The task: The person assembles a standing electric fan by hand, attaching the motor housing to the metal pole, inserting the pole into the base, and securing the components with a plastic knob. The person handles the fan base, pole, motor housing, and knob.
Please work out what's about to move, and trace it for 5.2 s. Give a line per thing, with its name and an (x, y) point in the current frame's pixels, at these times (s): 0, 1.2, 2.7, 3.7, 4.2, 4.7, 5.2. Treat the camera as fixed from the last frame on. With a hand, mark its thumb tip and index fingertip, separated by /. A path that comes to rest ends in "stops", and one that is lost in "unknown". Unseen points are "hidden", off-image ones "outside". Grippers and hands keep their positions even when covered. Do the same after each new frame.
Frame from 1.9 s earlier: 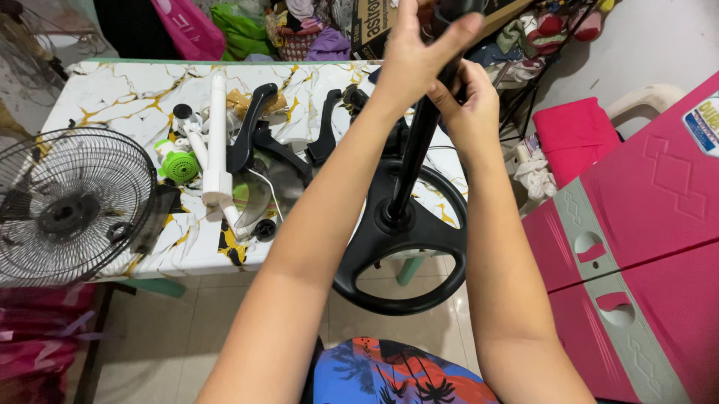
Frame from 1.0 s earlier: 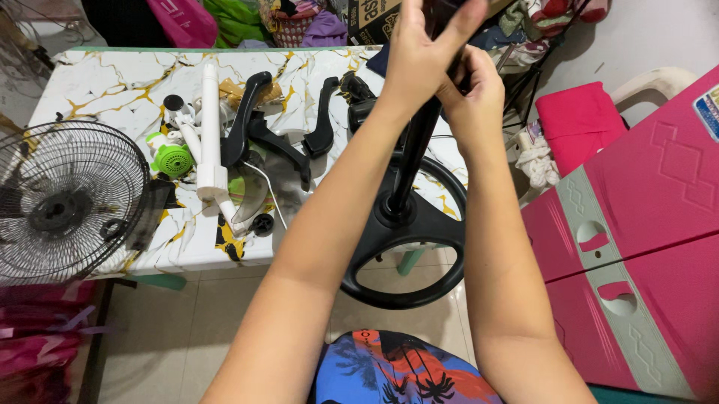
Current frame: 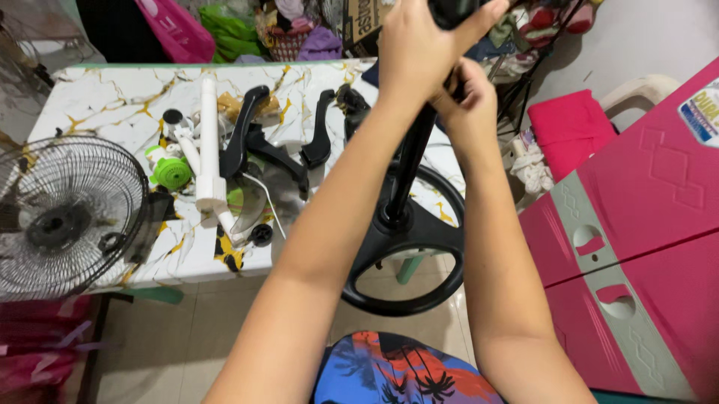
black fan stand with round base and pole: (400, 202) (400, 197) (401, 198) (406, 205) (404, 215) (396, 210) (384, 199)
left hand: (493, 12)/outside (454, 19)/outside (502, 16)/(456, 11) (416, 154)/(403, 126) (376, 187)/(391, 180) (367, 209)/(363, 197) (307, 219)/(302, 212)
right hand: (422, 81)/(438, 68) (427, 76)/(439, 65) (426, 88)/(439, 77) (431, 141)/(433, 134) (391, 202)/(382, 183) (398, 176)/(416, 172) (365, 200)/(357, 186)

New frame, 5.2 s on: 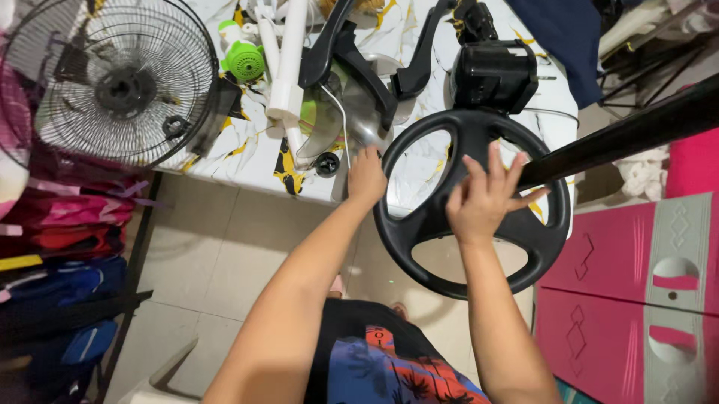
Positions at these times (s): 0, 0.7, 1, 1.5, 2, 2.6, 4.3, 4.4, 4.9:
black fan stand with round base and pole: (494, 189) (501, 195) (513, 206) (546, 203) (560, 205) (552, 197) (503, 389) outside outside
left hand: (379, 165)/(376, 156) (420, 126)/(419, 102) outside outside outside outside outside outside outside
right hand: (468, 179)/(466, 161) (428, 180)/(440, 153) (640, 122)/outside (646, 61)/(671, 41) (667, 42)/(706, 15) (639, 53)/(670, 39) outside outside outside

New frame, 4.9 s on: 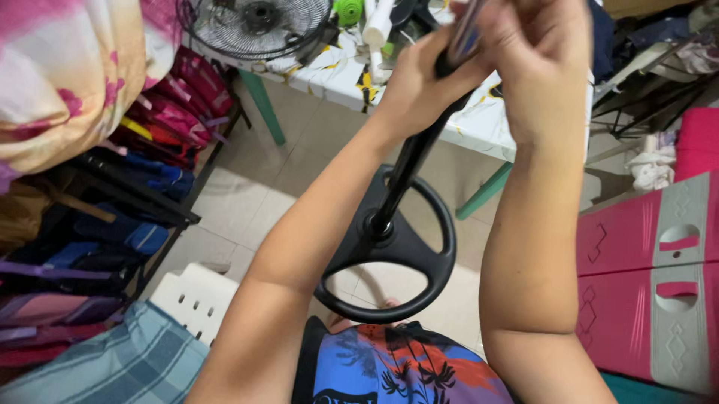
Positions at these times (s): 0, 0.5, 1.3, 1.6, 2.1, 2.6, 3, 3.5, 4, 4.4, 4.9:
black fan stand with round base and pole: (388, 211) (355, 207) (332, 184) (325, 191) (313, 177) (313, 180) (313, 183) (316, 183) (309, 176) stops
left hand: (490, 68)/(481, 48) (383, 133)/(376, 124) (330, 113)/(330, 100) (318, 120)/(320, 106) (309, 110)/(308, 97) (311, 112)/(306, 103) (311, 107)/(308, 98) (314, 110)/(309, 94) (330, 82)/(308, 40) (397, 73)/(394, 87) (477, 76)/(474, 69)
right hand: (495, 10)/outside (366, 86)/(373, 67) (324, 101)/(327, 87) (313, 105)/(314, 90) (302, 103)/(302, 87) (302, 101)/(304, 83) (301, 97)/(303, 81) (303, 96)/(307, 78) (327, 100)/(343, 58) (406, 89)/(412, 81) (477, 82)/(477, 89)

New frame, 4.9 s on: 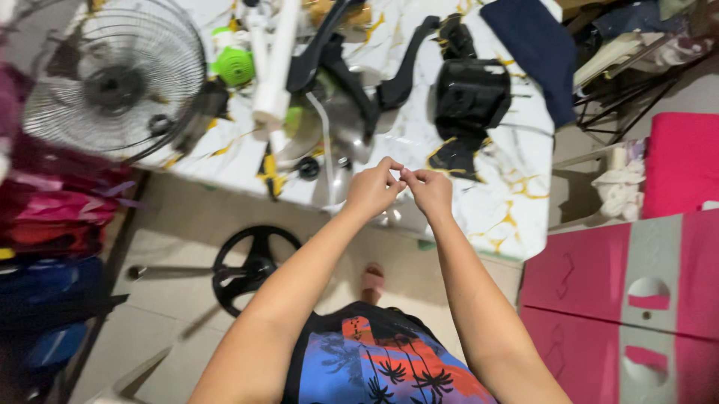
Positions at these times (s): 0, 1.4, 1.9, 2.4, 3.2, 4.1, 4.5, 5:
black fan motor housing: (471, 95) (485, 89) (465, 158) (407, 240) (370, 319) (419, 234) (432, 169) (418, 152)
left hand: (402, 183)/(397, 171) (467, 82)/(435, 67) (438, 142)/(425, 109) (333, 216)/(373, 213) (337, 320)/(311, 273) (413, 231)/(394, 209) (430, 158)/(405, 154) (404, 142)/(397, 146)
right hand: (405, 174)/(408, 178) (528, 102)/(537, 103) (506, 196)/(522, 192) (490, 254)/(466, 245) (418, 307)/(371, 287) (440, 213)/(452, 207) (448, 148)/(467, 146) (428, 140)/(446, 132)

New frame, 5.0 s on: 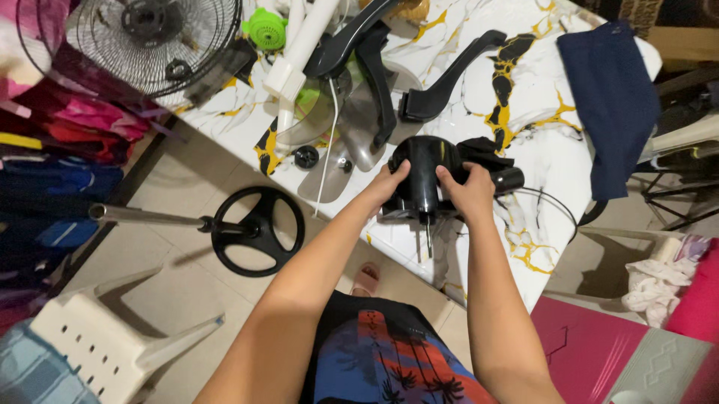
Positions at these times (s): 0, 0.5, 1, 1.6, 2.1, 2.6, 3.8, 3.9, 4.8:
left hand: (412, 164)/(409, 162) (413, 175)/(393, 159) (249, 173)/(250, 164) (135, 193)/(123, 179) (153, 187)/(139, 179) (171, 184)/(169, 184) (302, 208)/(300, 210) (327, 203)/(331, 210) (390, 166)/(374, 141)
right hand: (439, 170)/(467, 166) (437, 159)/(457, 144) (272, 175)/(273, 159) (124, 220)/(118, 183) (144, 223)/(143, 182) (187, 204)/(198, 183) (307, 204)/(315, 198) (337, 199)/(344, 198) (444, 215)/(461, 186)

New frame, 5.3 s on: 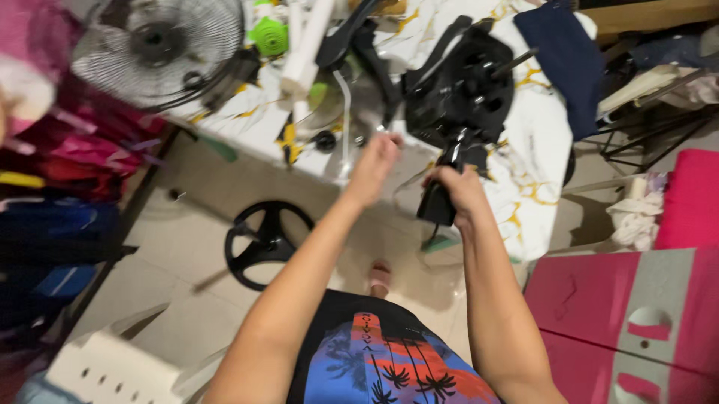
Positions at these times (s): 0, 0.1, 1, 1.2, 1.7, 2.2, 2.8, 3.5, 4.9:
black fan stand with round base and pole: (256, 239) (256, 239) (256, 239) (256, 239) (229, 236) (219, 243) (210, 243) (196, 237) (151, 236)
black fan motor housing: (461, 90) (460, 101) (311, 123) (236, 84) (134, 61) (150, 81) (151, 101) (160, 106) (137, 111)
left hand: (393, 145)/(399, 138) (390, 184)/(395, 178) (271, 253)/(268, 224) (205, 222)/(197, 199) (174, 192)/(179, 176) (179, 186)/(186, 171) (183, 186)/(189, 172) (188, 160)/(202, 158) (17, 104)/(64, 101)
right hand: (435, 174)/(432, 174) (425, 180)/(422, 181) (253, 234)/(260, 208) (183, 219)/(197, 181) (129, 166)/(144, 137) (136, 173)/(152, 143) (145, 185)/(162, 165) (154, 185)/(158, 164) (154, 188)/(169, 167)

